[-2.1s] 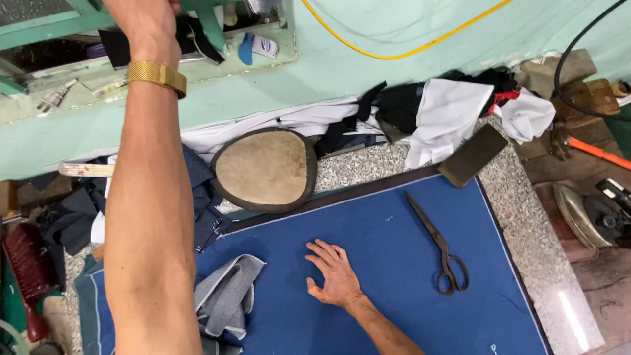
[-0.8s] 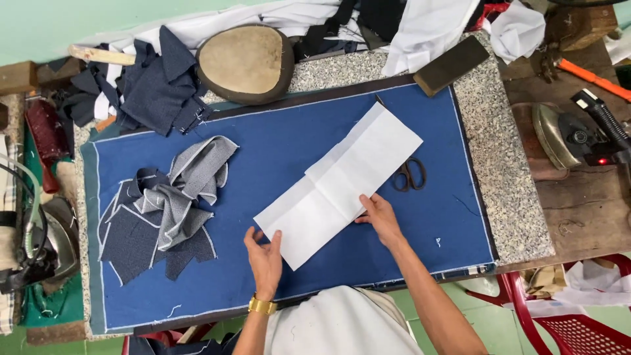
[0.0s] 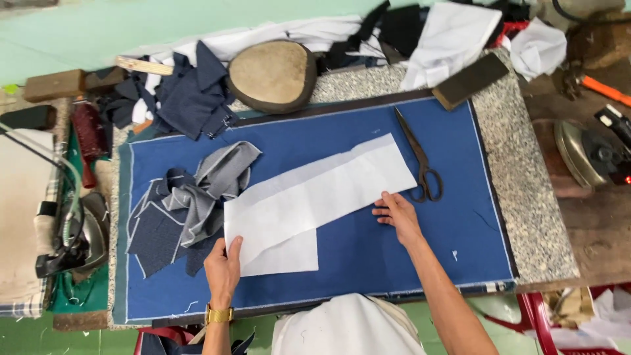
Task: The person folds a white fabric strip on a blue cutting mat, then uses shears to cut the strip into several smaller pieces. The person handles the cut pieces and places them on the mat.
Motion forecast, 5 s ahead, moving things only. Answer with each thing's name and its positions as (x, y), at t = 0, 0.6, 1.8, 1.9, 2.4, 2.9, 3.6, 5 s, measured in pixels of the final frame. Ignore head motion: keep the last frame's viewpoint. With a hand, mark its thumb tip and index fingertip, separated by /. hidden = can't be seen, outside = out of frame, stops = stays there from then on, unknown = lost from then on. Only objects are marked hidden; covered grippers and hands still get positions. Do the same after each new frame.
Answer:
long white fabric strip: (311, 202) (290, 205) (233, 229) (250, 214) (276, 221) (263, 225) stops
large dark tailor's shears: (422, 161) (422, 161) (422, 161) (422, 161) (422, 161) (420, 162) (427, 176) (450, 189)
left hand: (238, 240)/(225, 260) (318, 249)/(279, 218) (160, 274)/(162, 268) (166, 266)/(169, 260) (164, 267)/(162, 260) (246, 238)/(223, 223) (327, 219)/(318, 195) (295, 209)/(289, 191)
right hand: (383, 193)/(378, 201) (318, 210)/(317, 217) (338, 189)/(341, 182) (363, 172)/(369, 161) (395, 189)/(411, 169) (417, 191)/(420, 178) (426, 206)/(436, 189) (388, 178)/(391, 168)

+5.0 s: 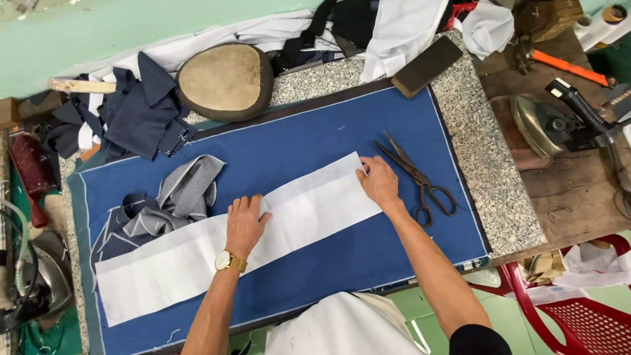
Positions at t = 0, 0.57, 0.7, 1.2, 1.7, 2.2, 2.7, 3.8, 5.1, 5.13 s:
long white fabric strip: (240, 240) (257, 245) (240, 230) (204, 208) (238, 235) (260, 246) (260, 228) (234, 214) (244, 208) (245, 207)
left hand: (269, 217)/(260, 199) (221, 252)/(223, 242) (171, 242)/(175, 234) (14, 305)/(23, 298) (193, 281)/(200, 280) (262, 252)/(254, 235) (249, 226)/(234, 207) (187, 240)/(197, 239) (297, 223)/(293, 201) (297, 224)/(293, 201)
right hand: (358, 172)/(360, 162) (373, 152)/(370, 149) (373, 149)/(371, 148) (375, 192)/(368, 181) (392, 250)/(374, 238) (372, 236)/(357, 225) (372, 221)/(374, 218) (371, 203)/(380, 211) (365, 189)/(374, 189) (365, 189)/(374, 187)

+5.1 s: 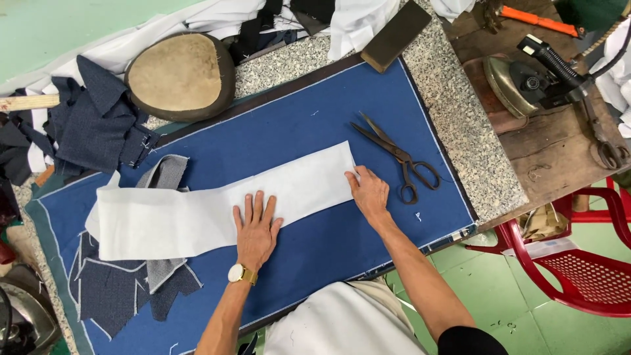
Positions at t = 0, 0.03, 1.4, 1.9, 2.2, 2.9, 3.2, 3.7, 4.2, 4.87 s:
left hand: (281, 220)/(274, 197) (281, 220)/(273, 197) (280, 223)/(269, 200) (314, 201)/(304, 177) (310, 205)/(301, 180) (309, 206)/(299, 180) (309, 208)/(301, 180) (309, 208)/(299, 180) (309, 210)/(302, 183) (319, 203)/(314, 177)
right hand: (346, 174)/(355, 172) (347, 174)/(356, 170) (315, 203)/(327, 171) (315, 206)/(327, 172) (356, 190)/(368, 168) (316, 199)/(325, 168) (318, 201)/(329, 171) (321, 204)/(332, 174) (322, 209)/(335, 180) (321, 215)/(332, 186)

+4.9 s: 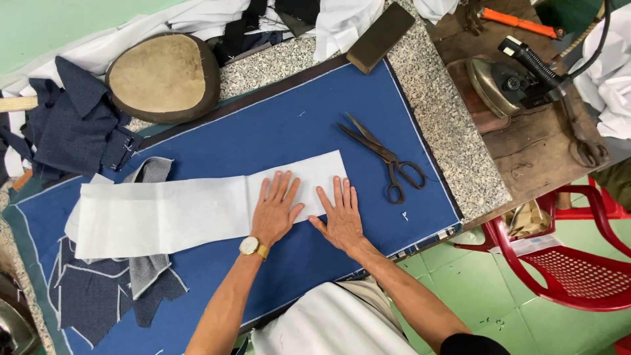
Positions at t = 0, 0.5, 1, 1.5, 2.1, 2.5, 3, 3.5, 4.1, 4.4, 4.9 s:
large dark tailor's shears: (387, 157) (387, 157) (387, 157) (387, 157) (387, 157) (387, 157) (387, 157) (387, 158) (392, 194) (380, 255) (359, 239)
left hand: (305, 206)/(300, 180) (310, 212)/(306, 184) (284, 219)/(280, 188) (295, 216)/(289, 188) (289, 215)/(281, 183) (290, 215)/(279, 186) (295, 213)/(292, 186) stops
right hand: (308, 218)/(318, 188) (307, 194)/(313, 171) (316, 202)/(323, 177) (321, 206)/(329, 180) (322, 206)/(330, 180) (322, 201)/(326, 175) (321, 202)/(325, 175) (389, 188)/(390, 168) (390, 227)/(398, 206) (395, 289)/(387, 273) (361, 269)/(369, 256)

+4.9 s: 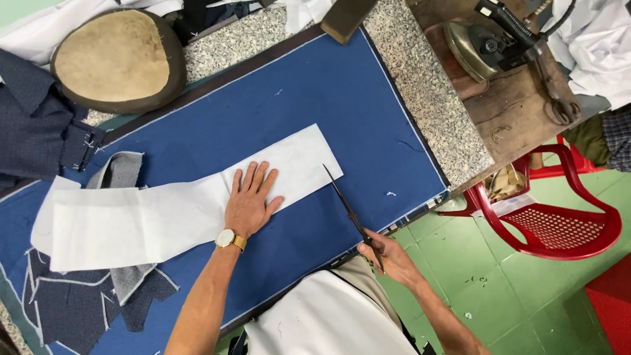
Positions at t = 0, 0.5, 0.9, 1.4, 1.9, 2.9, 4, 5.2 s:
large dark tailor's shears: (353, 217) (351, 212) (350, 212) (350, 212) (352, 212) (340, 193) (333, 181) (333, 200)
right hand: (358, 247)/(364, 232) (356, 244)/(364, 230) (355, 244)/(364, 230) (354, 242)/(362, 229) (356, 243)/(361, 230) (344, 223)/(346, 217) (328, 200)/(335, 201) (344, 229)/(342, 219)

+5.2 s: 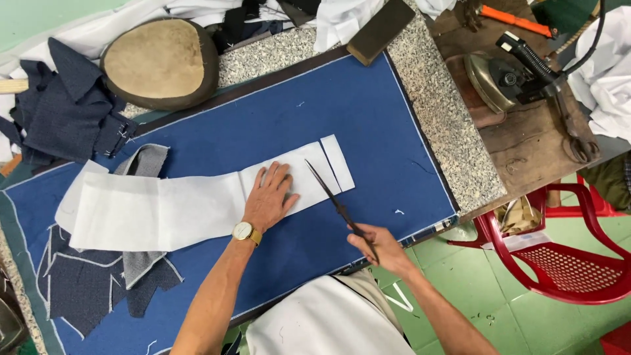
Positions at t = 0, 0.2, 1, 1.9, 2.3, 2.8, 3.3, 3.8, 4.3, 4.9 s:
large dark tailor's shears: (341, 209) (350, 209) (359, 251) (345, 229) (346, 229) (337, 212) (337, 211) (332, 200) (332, 200) (349, 173)
left hand: (299, 195)/(291, 180) (305, 199)/(296, 177) (312, 202)/(310, 173) (311, 202)/(300, 170) stops
right hand: (349, 239)/(348, 229) (350, 234)/(351, 230) (368, 281)/(361, 270) (342, 256)/(349, 250) (344, 256)/(348, 255) (333, 238)/(340, 239) (337, 237)/(339, 240) (327, 222)/(330, 227) (329, 224)/(330, 230) (345, 205)/(347, 197)

